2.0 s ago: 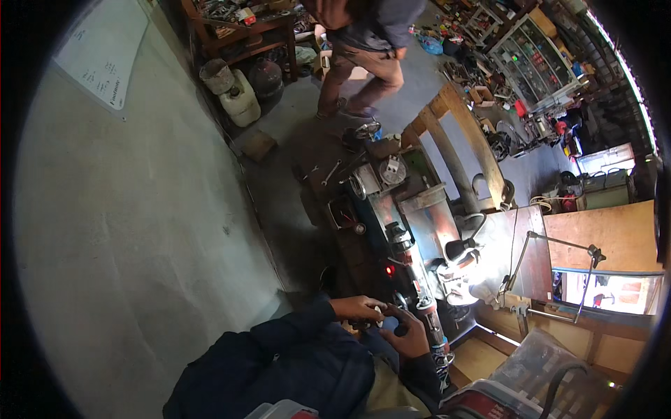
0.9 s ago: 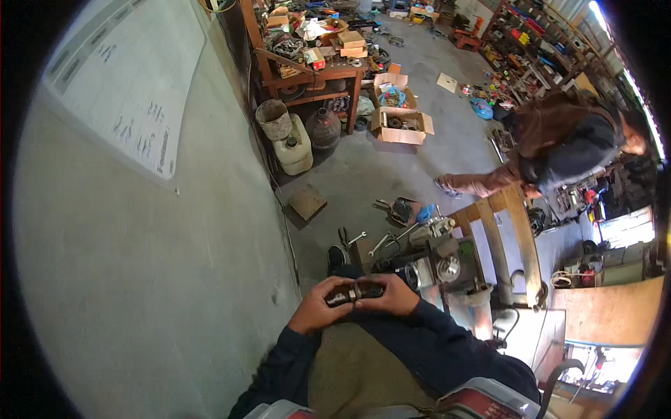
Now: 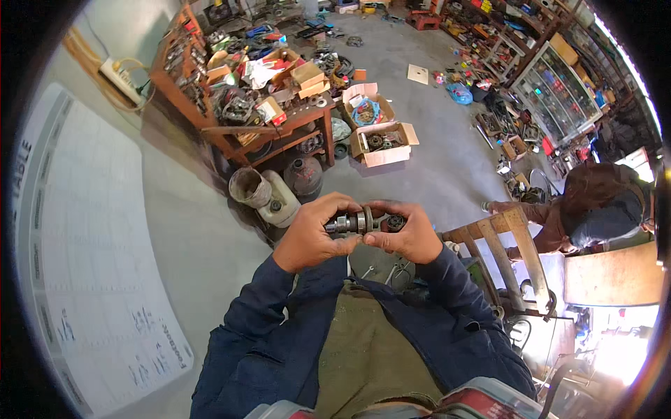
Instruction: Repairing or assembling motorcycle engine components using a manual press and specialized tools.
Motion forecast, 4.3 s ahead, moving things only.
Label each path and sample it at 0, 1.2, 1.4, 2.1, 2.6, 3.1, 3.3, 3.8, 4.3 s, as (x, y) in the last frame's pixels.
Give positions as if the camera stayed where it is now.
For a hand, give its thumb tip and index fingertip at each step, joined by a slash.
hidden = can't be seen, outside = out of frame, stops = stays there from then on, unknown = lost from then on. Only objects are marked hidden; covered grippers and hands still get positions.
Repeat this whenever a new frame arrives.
steel camshaft with large bearing end: (348, 223) (389, 62) (406, 66) (425, 51) (421, 10) (401, 1) (399, 0) outside outside
short steel camshaft: (390, 223) (440, 41) (460, 65) (486, 45) (473, 7) (445, 6) (436, 2) (444, 6) (450, 9)
left hand: (356, 239)/(354, 210) (393, 67)/(398, 67) (409, 64)/(413, 73) (424, 46)/(430, 52) (423, 8)/(426, 12) outside/(402, 3) outside/(397, 4) outside/(395, 1) outside
right hand: (368, 240)/(368, 210) (426, 51)/(441, 38) (451, 68)/(458, 68) (492, 50)/(486, 50) (478, 12)/(477, 14) (447, 8)/(445, 9) (435, 3)/(433, 5) (425, 9)/(428, 15) (447, 7)/(447, 10)

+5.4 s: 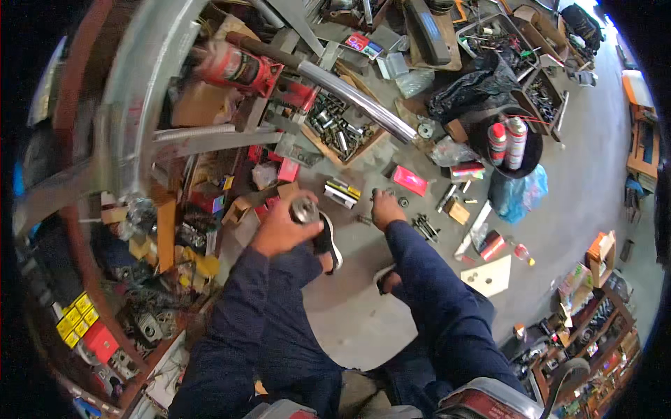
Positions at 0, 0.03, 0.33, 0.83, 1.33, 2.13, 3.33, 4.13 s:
steel camshaft with large bearing end: (303, 211) (304, 195) (295, 138) (295, 114) (289, 95) (284, 83) (280, 78) (278, 80)
short steel camshaft: (377, 197) (374, 191) (366, 166) (368, 171) stops
thin steel pin: hidden hidden hidden hidden hidden hidden (378, 123) (388, 107)
left hand: (317, 243)/(312, 219) (317, 218)/(309, 196) (310, 143)/(302, 135) (282, 111)/(294, 114) (291, 91)/(289, 93) (282, 78)/(280, 85) (292, 83)/(275, 68) (293, 84)/(275, 69)
right hand: (377, 215)/(380, 205) (374, 202)/(376, 193) (361, 172)/(363, 165) (314, 79)/(308, 88) (330, 63)/(333, 73) (402, 113)/(399, 115) (363, 133)/(367, 128) (404, 105)/(401, 105)

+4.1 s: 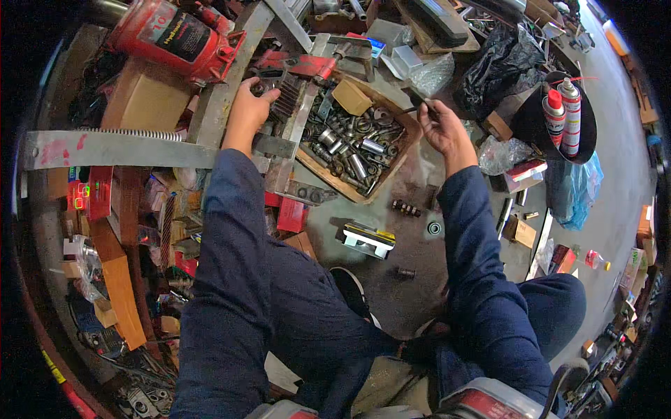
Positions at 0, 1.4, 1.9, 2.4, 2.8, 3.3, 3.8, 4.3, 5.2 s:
thin steel pin: (410, 109) hidden hidden hidden (339, 110) (368, 92) (259, 117) (260, 90) (257, 76)
left hand: (278, 90)/(255, 79) (282, 98)/(254, 83) (276, 103)/(250, 92) (276, 103)/(252, 94) (268, 102)/(253, 94) (320, 104)/(308, 80) (266, 107)/(273, 105) (247, 90)/(250, 95) (264, 91)/(266, 90)
right hand: (429, 101)/(425, 103) (332, 124)/(331, 122) (331, 102)/(332, 101) (332, 110)/(340, 106) (357, 98)/(360, 101) (389, 80)/(385, 84) (387, 73)/(381, 70) (313, 89)/(318, 82) (232, 41)/(236, 57)

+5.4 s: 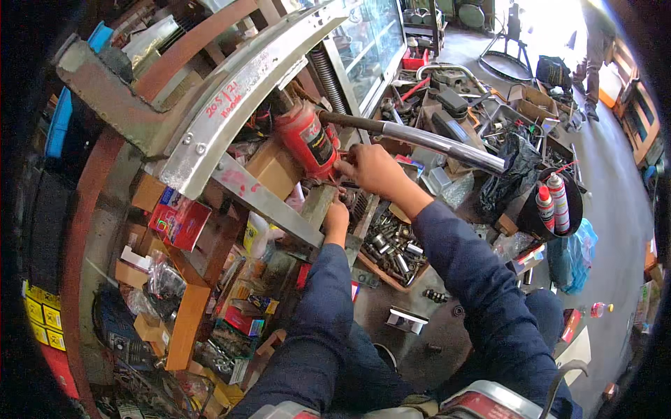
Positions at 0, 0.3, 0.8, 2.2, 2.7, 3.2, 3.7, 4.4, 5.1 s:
long chrome jack handle: (417, 136) (417, 136) (420, 135) (419, 130) (421, 145) (354, 24) (389, 84) (387, 94) (394, 133)
left hand: (336, 191)/(340, 191) (338, 186)/(341, 193) (340, 189)/(342, 193) (334, 189)/(336, 191) (338, 192)/(340, 195) (115, 142)/(96, 156) (146, 141)/(112, 109) (158, 138)/(110, 127) (161, 130)/(125, 119)
right hand: (341, 163)/(357, 159) (344, 170)/(347, 159) (454, 153)/(458, 137) (465, 133)/(455, 133) (456, 144)/(446, 142) outside/(357, 2) (521, 92)/(495, 122) (489, 113)/(487, 140) (490, 149)/(486, 162)

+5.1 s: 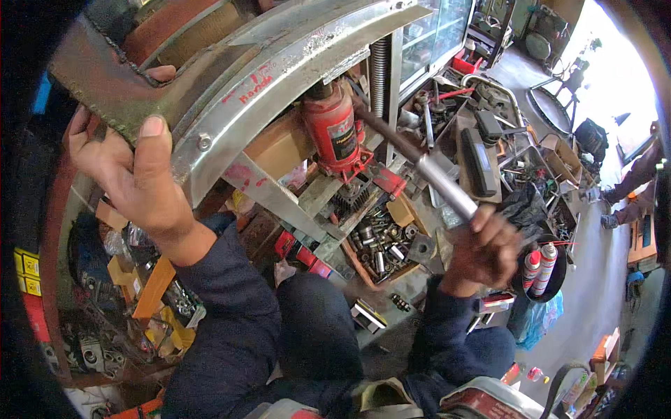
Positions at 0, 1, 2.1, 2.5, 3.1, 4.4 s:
long chrome jack handle: (432, 173) (444, 170) (458, 170) (471, 174) stops
round ball bearing: hidden hidden hidden (387, 222) (454, 289) (450, 293)
left hand: (155, 117)/(113, 85) (165, 98)/(111, 92) (362, 198)/(351, 182) (375, 215)/(372, 207) (372, 203)/(360, 191) (305, 196)/(289, 203)
right hand: (515, 239)/(505, 245) (509, 196)/(493, 196) (499, 193)/(487, 179) (404, 226)/(393, 222) (449, 280)/(451, 280) (363, 210)/(365, 207)

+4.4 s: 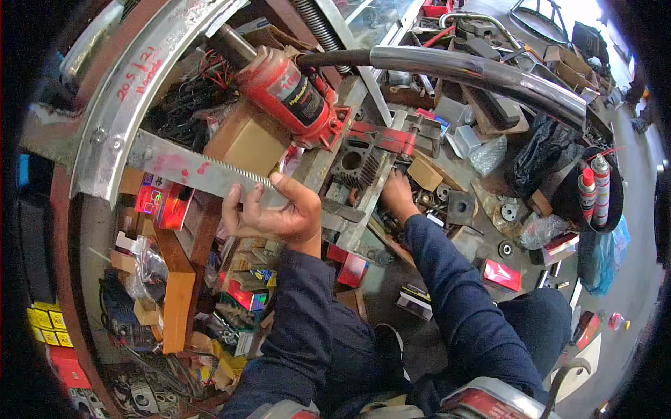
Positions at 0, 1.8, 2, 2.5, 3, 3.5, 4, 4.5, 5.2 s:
steel camshaft with large bearing end: hidden (346, 177) (351, 193) (354, 197) (357, 218) (346, 213) (335, 163) (339, 156) (336, 167)
flat steel bar: hidden (397, 176) (394, 180) (410, 178) (361, 149) (369, 152) (369, 152) (369, 152) (361, 149)
dark flat steel plate: (344, 211) (344, 211) hidden hidden hidden hidden (356, 195) (356, 179) hidden
left hand: (273, 174)/(255, 188) (363, 184)/(353, 164) (361, 200)/(357, 179) (362, 211)/(359, 192) (359, 242)/(358, 226) (352, 230)/(349, 211) (341, 174)/(329, 147) (343, 165)/(329, 141) (339, 166)/(323, 164)
right hand: (386, 187)/(387, 183) (394, 202)/(396, 191) (387, 188)/(394, 185) (406, 185)/(412, 175) (381, 152)/(378, 146) (362, 199)/(379, 193) (376, 191)/(375, 193) (370, 171)/(379, 175) (381, 159)/(378, 153)

